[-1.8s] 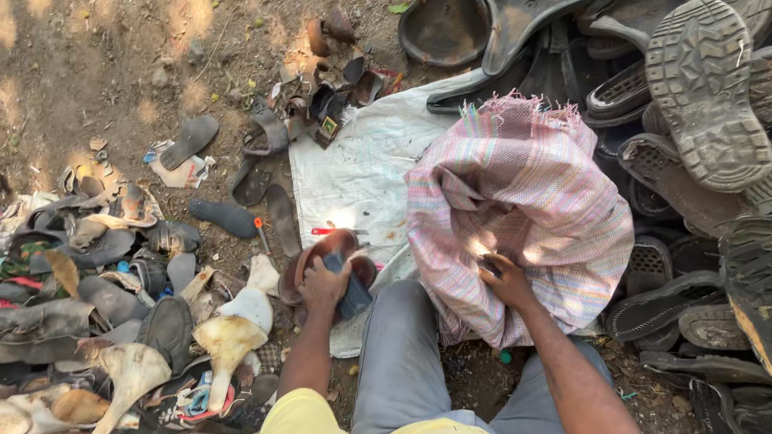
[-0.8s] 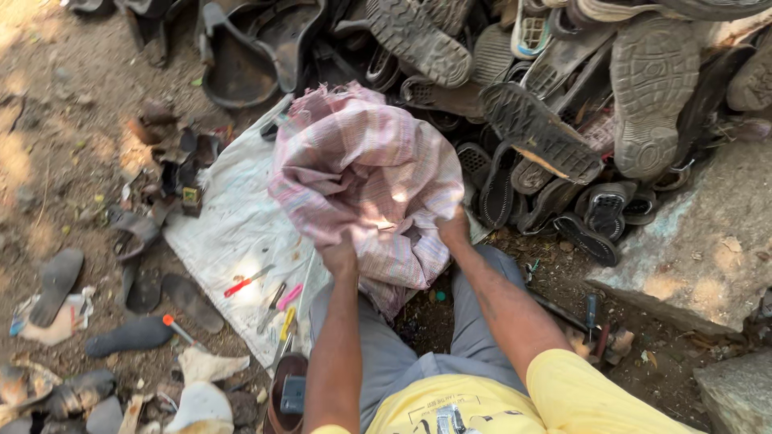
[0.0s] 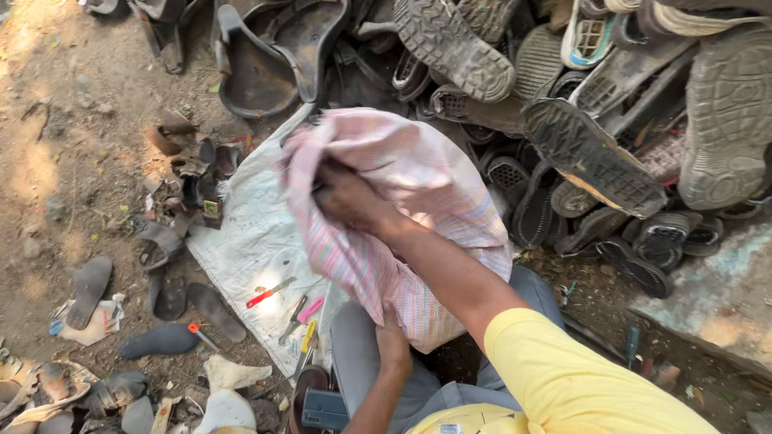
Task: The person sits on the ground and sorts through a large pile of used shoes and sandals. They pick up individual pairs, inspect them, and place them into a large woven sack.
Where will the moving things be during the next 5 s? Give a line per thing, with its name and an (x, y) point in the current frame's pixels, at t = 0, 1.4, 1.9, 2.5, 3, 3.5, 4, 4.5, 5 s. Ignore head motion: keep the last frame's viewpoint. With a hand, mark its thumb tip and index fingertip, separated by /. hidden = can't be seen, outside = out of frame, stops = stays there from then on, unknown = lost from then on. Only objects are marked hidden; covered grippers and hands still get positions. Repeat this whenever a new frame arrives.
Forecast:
pink striped woven sack: (396, 223) (379, 219) (379, 217) (373, 217) (388, 238) (384, 238) (389, 238) (394, 243) (388, 227)
black treaded sole with tan edge: (594, 157) (594, 157) (486, 138) (458, 259) (376, 245) (383, 242) (383, 242) (383, 242) hidden
large grey treaded sole bunched with a black sole: (727, 115) (727, 115) (727, 115) (727, 115) (727, 115) (727, 115) (727, 121) (524, 266) (363, 243)
left hand: (382, 305)/(388, 300) (366, 178)/(358, 180) (377, 257)/(369, 254) (394, 293)/(392, 287) (385, 326)/(378, 314) (387, 327)/(395, 325) (408, 320)/(418, 330) (365, 259)/(313, 242) (324, 285)/(304, 272)
right hand: (317, 210)/(301, 187) (509, 194)/(524, 167) (511, 142)/(527, 117) (470, 250)/(468, 241) (399, 264)/(407, 251) (502, 217)/(535, 219) (684, 159)/(739, 140) (530, 276)/(536, 259) (353, 243)/(353, 225)

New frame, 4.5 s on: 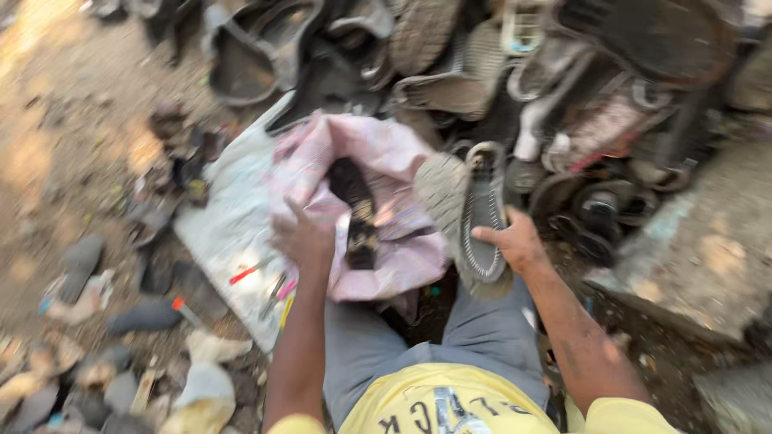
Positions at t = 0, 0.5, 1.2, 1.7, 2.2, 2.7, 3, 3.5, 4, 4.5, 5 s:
pink striped woven sack: (359, 207) (351, 189) (323, 175) (301, 155) (275, 162) (299, 170) (297, 169) (297, 180) (299, 182) (314, 187) (309, 196)
large grey treaded sole bunched with a black sole: (468, 219) (334, 212) (336, 212) (318, 199) (285, 178) (290, 174) stops
cream-bottomed sole bunched with a dark sole: hidden hidden (433, 147) (433, 147) (433, 147) (451, 146) (489, 151) (487, 210) (325, 181) (334, 246) (334, 246)
grey-brown sole with honeycomb heel: hidden hidden hidden hidden hidden hidden hidden hidden (479, 178) (479, 178) (490, 160)
left hand: (333, 221)/(285, 204) (292, 238)/(275, 228) (251, 124)/(255, 106) (215, 94)/(211, 90) (182, 112)/(170, 95) (312, 246)/(308, 249) (317, 261)/(312, 253) (299, 271)/(306, 268) (301, 277)/(316, 273) (293, 278)/(307, 272) (286, 280)/(303, 279)
right hand: (475, 231)/(483, 218) (326, 212)/(327, 198) (336, 226)/(340, 223) (314, 214)/(322, 205) (279, 193)/(296, 194) (437, 177)/(465, 160) (471, 170)/(498, 155) (485, 213)/(498, 195) (338, 201)/(351, 185) (404, 208)/(394, 201) (499, 160)/(511, 163)

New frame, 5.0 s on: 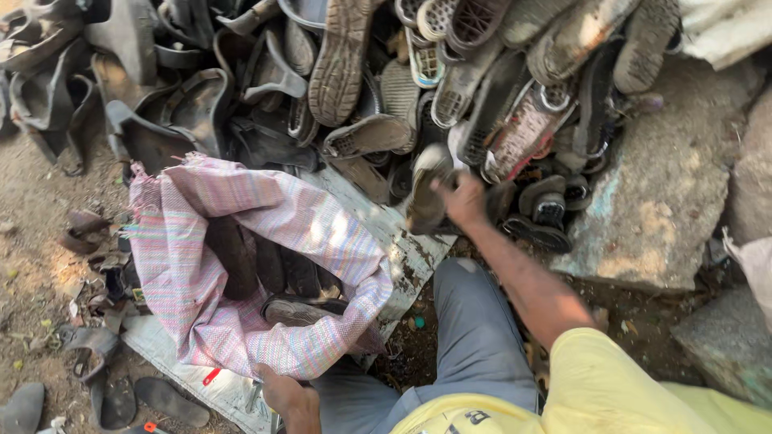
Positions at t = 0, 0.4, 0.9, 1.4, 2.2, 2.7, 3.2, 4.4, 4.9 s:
pink striped woven sack: (259, 268) (257, 264) (257, 262) (266, 260) (270, 255) (300, 253) (294, 266) (284, 263) (289, 278)
grey-brown sole with honeycomb heel: (428, 187) (587, 11) (569, 31) (588, 29) (302, 283) (317, 273) (317, 273) hidden hidden
bunch of dark worn soles: hidden hidden hidden hidden hidden hidden hidden (301, 265) (273, 302)
left hand: (257, 365)/(275, 356) (257, 356)/(270, 350) (263, 357)/(270, 349) (268, 358)/(269, 346) (254, 381)/(271, 360) (280, 370)/(287, 357) (282, 343)/(281, 336) (240, 352)/(246, 347) (228, 316)/(156, 339)
right hand: (437, 183)/(449, 182) (605, 6)/(621, 26) (571, 30)/(590, 57) (577, 36)/(566, 52) (346, 293)/(339, 273) (358, 272)/(348, 260) outside (316, 223)/(322, 208) (268, 285)/(269, 245)

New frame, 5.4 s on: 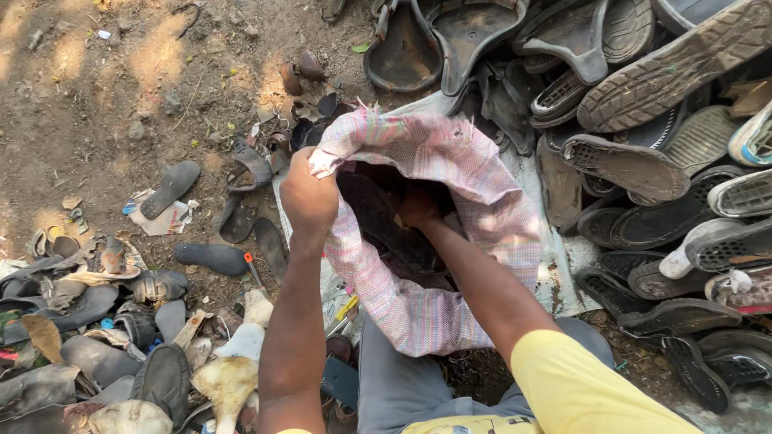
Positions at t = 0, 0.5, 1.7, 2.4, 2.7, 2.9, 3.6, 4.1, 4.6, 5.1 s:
pink striped woven sack: (416, 229) (428, 229) (414, 213) (411, 225) (432, 214) stops
brown grid-heeled sole bunched with other soles: (625, 168) (625, 168) (625, 168) (596, 172) outside outside (727, 204) (747, 299) (715, 342) (531, 279)
long tan treaded sole: (673, 70) (673, 70) (673, 70) (673, 70) (673, 70) (686, 60) (657, 118) (680, 198) (602, 280) (444, 198)
left hand: (330, 158)/(315, 145) (390, 301)/(366, 290) (353, 295)/(368, 284) (384, 304)/(344, 293) (591, 259)/(586, 227) (689, 126)/(677, 105) (696, 135)/(677, 129) (703, 215)/(693, 196) (641, 299)/(636, 273) (450, 199)/(421, 192)
right hand: (388, 193)/(400, 174) (382, 231)/(390, 219) (549, 170)/(549, 165) (625, 175)/(642, 171) outside outside (733, 241)/(725, 225) (746, 322)/(743, 305) (713, 373)/(713, 347) (544, 315)/(532, 290)

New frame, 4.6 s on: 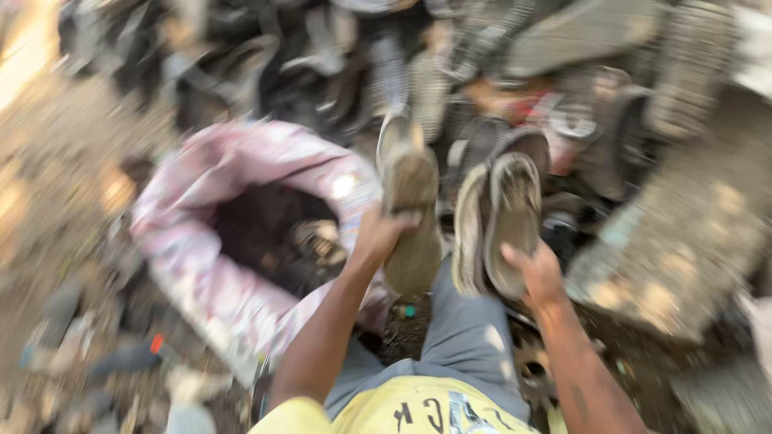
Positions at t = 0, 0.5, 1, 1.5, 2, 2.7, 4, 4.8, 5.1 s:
pink striped woven sack: (259, 239) (259, 239) (267, 225) (250, 217) (257, 202) stops
brown grid-heeled sole bunched with other soles: (507, 223) (330, 245) (288, 232) (309, 236) (300, 219) (300, 219) (300, 219) hidden hidden
long tan treaded sole: (410, 217) (298, 212) hidden hidden hidden hidden hidden hidden hidden
grey-green ribbed sole: (428, 90) (428, 90) (428, 90) (428, 90) (428, 90) (429, 96) (454, 175) (321, 271) (277, 241)
black white-stitched sole bunched with a pink sole: hidden (457, 80) (457, 80) (457, 80) (457, 80) (552, 159) (488, 190) (366, 250) (285, 211)
left hand: (415, 217)/(411, 200) (284, 211)/(261, 216) (214, 111)/(217, 112) (190, 117)/(189, 118) (230, 119)/(206, 99) (420, 119)/(404, 128) (442, 197)/(440, 185) (333, 283)/(329, 269) (299, 260)/(283, 260)
right hand: (504, 247)/(505, 228) (343, 265)/(339, 251) (294, 233)/(298, 225) (301, 196)/(309, 181) (302, 209)/(308, 190) (563, 144)/(558, 158) (483, 194)/(494, 186) (373, 256)/(379, 225) (283, 211)/(288, 196)

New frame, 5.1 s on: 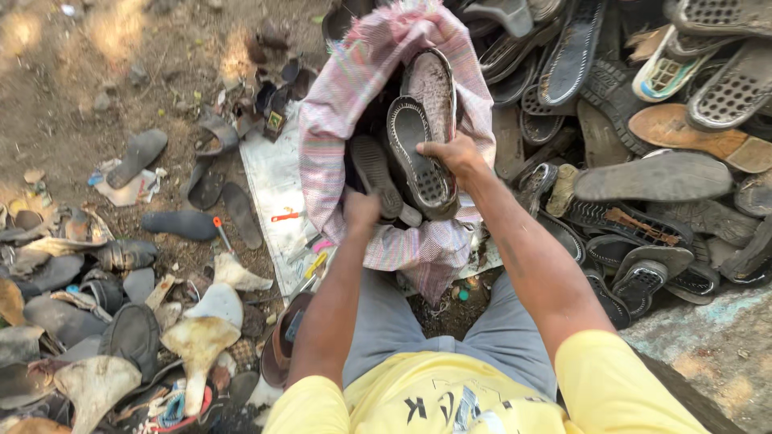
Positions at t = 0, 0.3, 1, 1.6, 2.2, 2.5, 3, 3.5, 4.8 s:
pink striped woven sack: (396, 145) (397, 157) (406, 160) (417, 157) (399, 156) (399, 156) (399, 156) (399, 156) (391, 156)
black white-stitched sole bunched with a pink sole: (422, 151) (407, 163) (435, 186) (458, 182) hidden hidden hidden hidden hidden
small dark grey sole: hidden (534, 198) (534, 198) (534, 198) (534, 198) (535, 187) (535, 252) (530, 258) (394, 181)
black sole with orange patch: (627, 222) (627, 222) (627, 222) (627, 222) (627, 222) (656, 236) (610, 259) (582, 278) (363, 200)
left hand: (393, 203)/(372, 196) (411, 272)/(410, 260) (418, 293)/(425, 286) (425, 288)/(428, 280) (562, 244)/(555, 217) (543, 211)/(518, 194) (513, 251)/(514, 234) (504, 234)/(505, 234) (310, 181)/(311, 178)
right hand: (421, 150)/(425, 137) (409, 164)/(414, 162) (438, 233)/(450, 198) (445, 232)/(453, 217) (647, 237)/(692, 228) (660, 238)/(690, 244) (606, 305)/(641, 290) (586, 297)/(601, 298) (390, 225)/(420, 177)

